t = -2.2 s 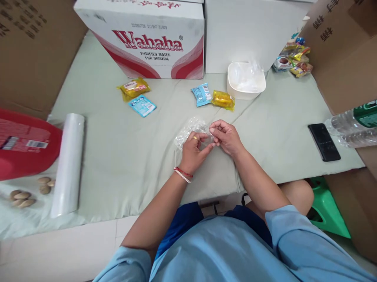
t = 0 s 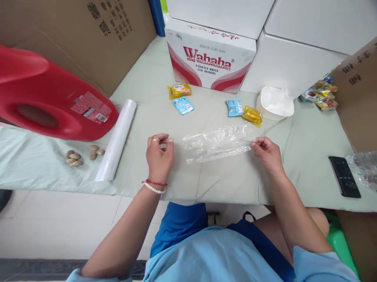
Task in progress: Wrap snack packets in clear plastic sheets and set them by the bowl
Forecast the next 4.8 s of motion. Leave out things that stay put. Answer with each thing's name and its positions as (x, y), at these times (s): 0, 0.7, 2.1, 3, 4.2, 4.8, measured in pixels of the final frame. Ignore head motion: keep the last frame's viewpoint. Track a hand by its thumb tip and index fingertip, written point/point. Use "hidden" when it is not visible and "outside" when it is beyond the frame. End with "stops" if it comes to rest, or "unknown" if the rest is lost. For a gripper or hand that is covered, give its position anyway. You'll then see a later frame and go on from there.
clear plastic sheet: (216, 144) (218, 149) (227, 153) (214, 165) (220, 163) (223, 158)
left hand: (172, 141)/(170, 138) (197, 149)/(193, 152) (205, 146)/(203, 155) (194, 159)/(187, 157) (200, 139)/(200, 150) (203, 139)/(202, 135)
right hand: (250, 143)/(253, 143) (211, 141)/(208, 141) (238, 166)/(236, 169) (239, 163)/(239, 166) (238, 152)/(239, 147) (243, 141)/(242, 145)

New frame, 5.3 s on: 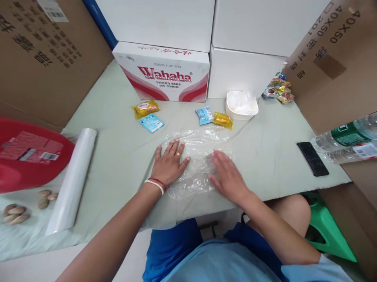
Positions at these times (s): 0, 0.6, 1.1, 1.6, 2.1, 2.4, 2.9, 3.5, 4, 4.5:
light blue snack packet: (204, 115) (204, 115) (204, 115) (199, 114) (198, 138) (198, 156) (198, 160) stops
light blue snack packet: (151, 123) (151, 123) (151, 123) (151, 123) (151, 123) (151, 123) (151, 123) (180, 113) (199, 157) (199, 155)
right hand: (214, 171)/(213, 153) (209, 195)/(201, 182) (173, 240)/(171, 229) (198, 118)/(206, 110) (204, 148)/(196, 132) (203, 165)/(197, 148) (179, 137)/(179, 132) (185, 119)/(187, 121) (200, 168)/(195, 155) (201, 165)/(191, 149)

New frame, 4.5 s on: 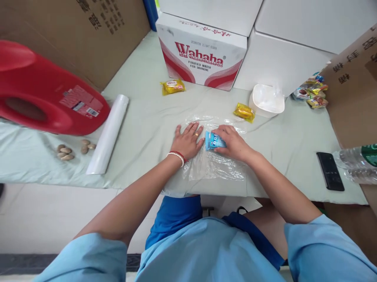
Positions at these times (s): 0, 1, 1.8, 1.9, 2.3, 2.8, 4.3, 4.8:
light blue snack packet: (215, 140) (214, 141) (214, 142) (215, 141) (214, 141) (216, 140) (204, 146) (213, 141)
left hand: (203, 138)/(203, 127) (203, 138)/(203, 126) (203, 138)/(203, 127) (203, 138)/(203, 127) (202, 137)/(203, 127) (199, 134)/(200, 123) (186, 179)/(192, 169) (185, 178)/(192, 168)
right hand: (214, 150)/(208, 133) (216, 150)/(211, 136) (217, 149)/(209, 136) (217, 148)/(209, 136) (214, 150)/(210, 135) (218, 149)/(213, 136) (204, 147)/(200, 141) (216, 150)/(211, 136)

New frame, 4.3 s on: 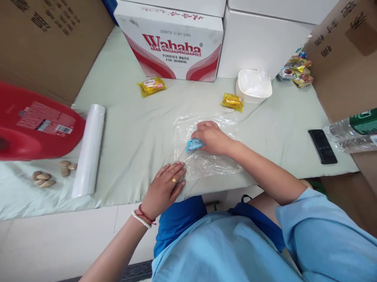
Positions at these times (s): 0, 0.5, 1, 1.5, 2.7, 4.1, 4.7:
clear plastic sheet: (206, 153) (206, 153) (206, 153) (207, 149) (210, 129) (204, 139) (217, 133)
light blue snack packet: (208, 141) (208, 141) (208, 141) (208, 141) (208, 141) (210, 140) (216, 137)
light blue snack packet: (196, 144) (205, 137) (206, 137) (210, 135) (210, 135) (210, 138) (216, 134)
left hand: (183, 181)/(189, 170) (183, 180)/(188, 169) (183, 180)/(188, 170) (185, 183)/(186, 174) (180, 138)/(188, 130) (176, 121)/(175, 130) (209, 135)/(215, 137)
right hand: (197, 145)/(192, 140) (210, 146)/(202, 132) (210, 146)/(202, 131) (236, 173)/(233, 159) (226, 113)/(223, 110) (217, 144)/(202, 142) (220, 151)/(210, 150)

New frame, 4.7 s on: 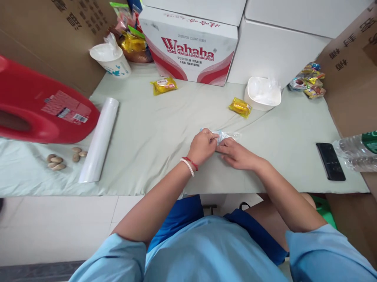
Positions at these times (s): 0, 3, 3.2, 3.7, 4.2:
clear plastic sheet: (223, 137) (310, 72) stops
light blue snack packet: (221, 138) (310, 73) stops
yellow snack packet with red and white label: (164, 85) (164, 85) (164, 85) (192, 88) (208, 70)
left hand: (215, 138)/(221, 140) (167, 170)/(168, 164) (163, 148)/(165, 145) (187, 96)/(187, 86) (243, 117)/(251, 109)
right hand: (224, 155)/(214, 153) (290, 128)/(287, 130) (274, 154)/(271, 151) (270, 156)/(269, 152) (271, 155)/(269, 152)

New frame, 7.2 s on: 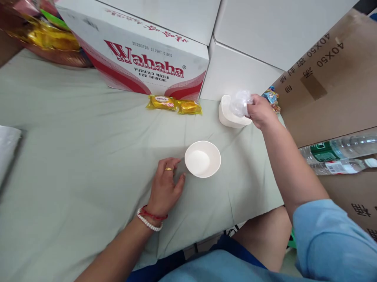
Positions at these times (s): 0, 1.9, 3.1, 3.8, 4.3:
white paper cup with teal print: (203, 159) (291, 79) hidden (295, 82) (295, 82)
translucent reddish plastic bowl: (53, 49) hidden (50, 48) (184, 149) (194, 108)
bunch of assorted colorful snack packets: (44, 23) hidden (44, 32) (158, 128) (130, 111)
left hand: (182, 173)/(182, 161) (184, 167)/(182, 164) (92, 75)/(72, 68) (151, 174)/(139, 172) (163, 120)/(163, 131)
right hand: (240, 101)/(241, 99) (297, 86)/(288, 96) (249, 195)/(247, 183) (251, 192)/(247, 183) (251, 191)/(246, 183)

